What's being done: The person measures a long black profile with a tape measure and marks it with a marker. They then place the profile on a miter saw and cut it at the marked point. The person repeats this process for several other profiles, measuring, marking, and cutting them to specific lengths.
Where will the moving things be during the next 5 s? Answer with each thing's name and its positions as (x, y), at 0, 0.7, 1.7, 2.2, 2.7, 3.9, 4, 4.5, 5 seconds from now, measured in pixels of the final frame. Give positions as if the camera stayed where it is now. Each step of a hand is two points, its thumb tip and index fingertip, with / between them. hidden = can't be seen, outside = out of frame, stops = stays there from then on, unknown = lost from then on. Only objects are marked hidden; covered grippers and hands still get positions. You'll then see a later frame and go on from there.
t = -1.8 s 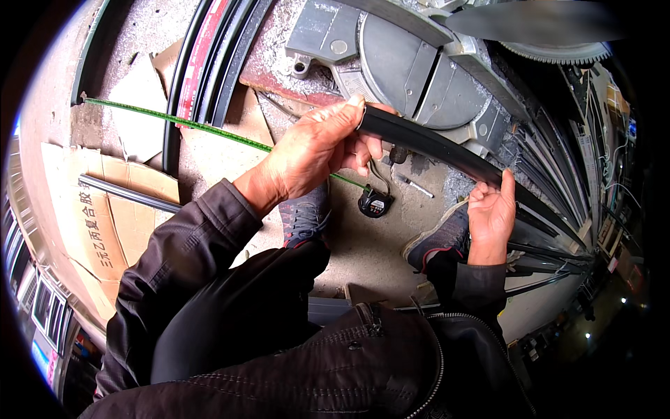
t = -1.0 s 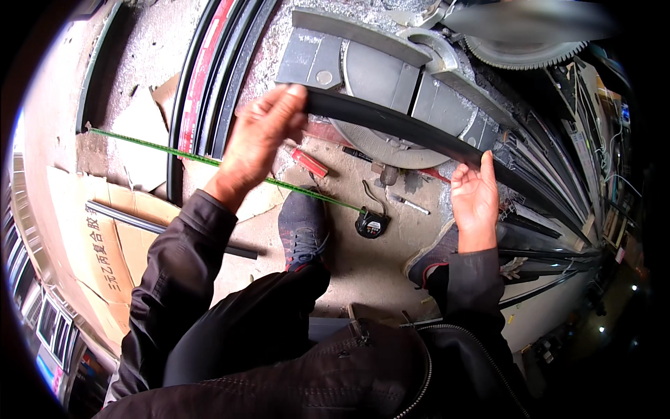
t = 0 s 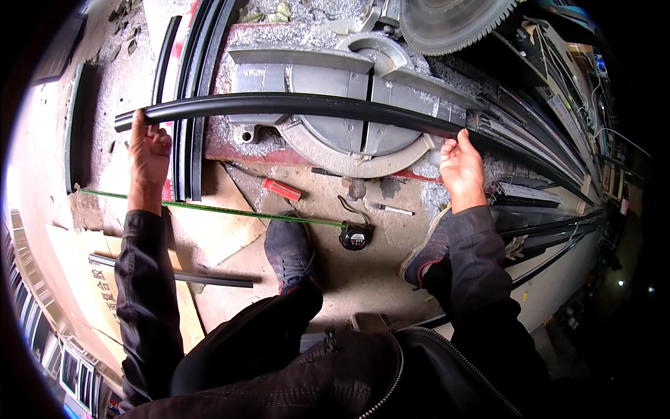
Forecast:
long black profile: (366, 111) (347, 112) (320, 110) (300, 112) (296, 107) (357, 111) (360, 111) (367, 111) (368, 111)
black tape measure with green blade: (355, 237) (355, 237) (355, 240) (410, 215) (462, 157) (439, 137) (436, 136) (432, 133) (432, 132)
left hand: (139, 113)/(147, 121) (162, 111)/(169, 113) (163, 115)/(177, 126) (258, 145)/(249, 124) (262, 132)/(257, 99) (238, 121)/(240, 98) (235, 121)/(237, 98) (224, 120)/(229, 96) (217, 119)/(222, 94)
right hand: (463, 128)/(460, 130) (417, 124)/(405, 135) (351, 247)/(350, 214) (407, 218)/(401, 195) (459, 159)/(450, 138) (430, 137)/(435, 126) (427, 135)/(434, 125) (422, 131)/(435, 119) (419, 133)/(430, 120)

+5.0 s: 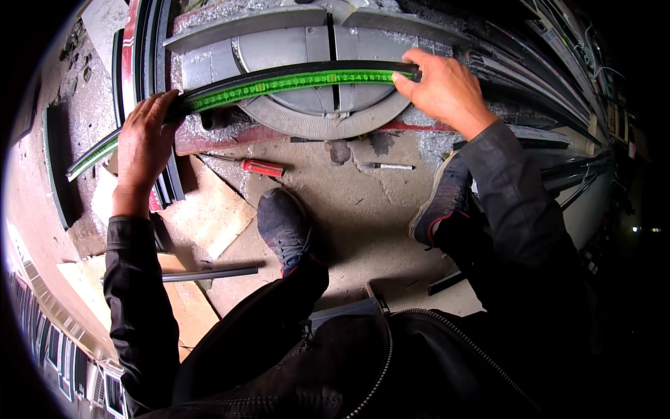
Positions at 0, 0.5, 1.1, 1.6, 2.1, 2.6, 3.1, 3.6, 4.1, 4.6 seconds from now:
black tape measure with green blade: (415, 75) (409, 73) (397, 69) (395, 68) stops
left hand: (177, 116)/(176, 90) (171, 118)/(170, 92) (164, 121)/(162, 90) (273, 135)/(292, 89) (339, 122)/(336, 66) stops
right hand: (400, 79)/(411, 63) (395, 77)/(408, 63) (384, 75)/(396, 60) stops

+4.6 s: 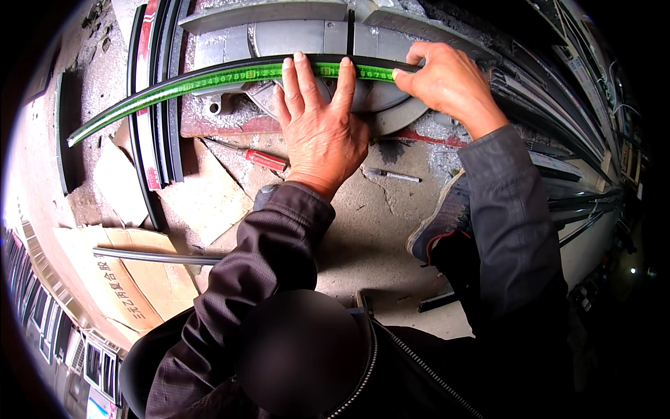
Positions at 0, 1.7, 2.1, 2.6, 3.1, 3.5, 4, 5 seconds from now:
black tape measure with green blade: (414, 70) (433, 99) (433, 100) (434, 96) (436, 97) hidden hidden hidden
white marker pen: (396, 175) (390, 172) (401, 168) (411, 123) (398, 112) (417, 98) (402, 47) (389, 42)
right hand: (402, 76)/(418, 65) (399, 175)/(399, 188) (408, 166)/(410, 174) (408, 123)/(417, 118) (382, 116)/(386, 112) (397, 95)/(400, 102) (373, 51)/(375, 48) (362, 47)/(361, 45)

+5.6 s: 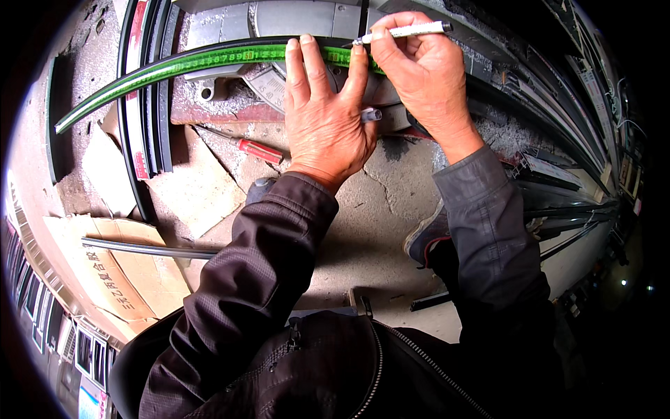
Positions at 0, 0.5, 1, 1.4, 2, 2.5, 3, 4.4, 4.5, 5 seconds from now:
black tape measure with green blade: hidden hidden hidden hidden hidden (415, 111) hidden (428, 111) (427, 110) (422, 99)
white marker pen: (406, 31) (405, 31) (405, 31) (405, 31) (406, 30) (457, 113) (418, 114) (419, 157) stops
right hand: (375, 37)/(375, 32) (374, 36)/(374, 33) (374, 36)/(374, 31) (374, 35)/(374, 30) (376, 34)/(375, 29) (428, 108)/(430, 99) (391, 114)/(396, 111) (413, 121)/(459, 91) (408, 113)/(445, 80) (416, 93)/(422, 78)

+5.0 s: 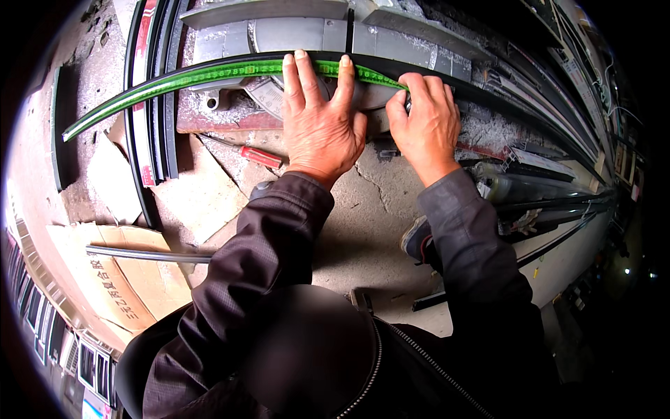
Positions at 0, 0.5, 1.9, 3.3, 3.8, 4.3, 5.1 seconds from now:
long black profile: (359, 60) (359, 60) (346, 66) (352, 38) stops
black tape measure with green blade: (408, 102) (411, 97) (367, 177) (374, 184) stops
left hand: (355, 111)/(349, 62) (353, 113)/(348, 62) (170, 88)/(165, 81) (183, 45)/(177, 40) (183, 44)/(179, 38) (186, 45)/(184, 37) (190, 44)/(188, 37)
right hand: (400, 96)/(405, 82) (403, 93)/(401, 83) (360, 180)/(365, 166) (496, 78)/(491, 81) stops

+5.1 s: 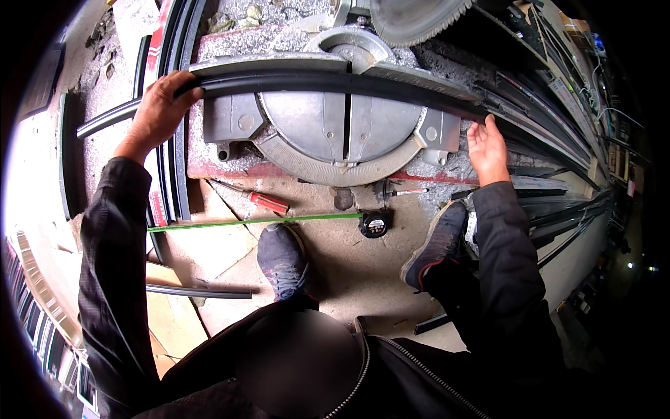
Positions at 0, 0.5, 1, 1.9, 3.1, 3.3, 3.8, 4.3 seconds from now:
miter saw head with teal handle: (419, 17) (419, 17) (436, 44) (466, 108) (458, 115) (457, 116) (459, 116) (464, 94)

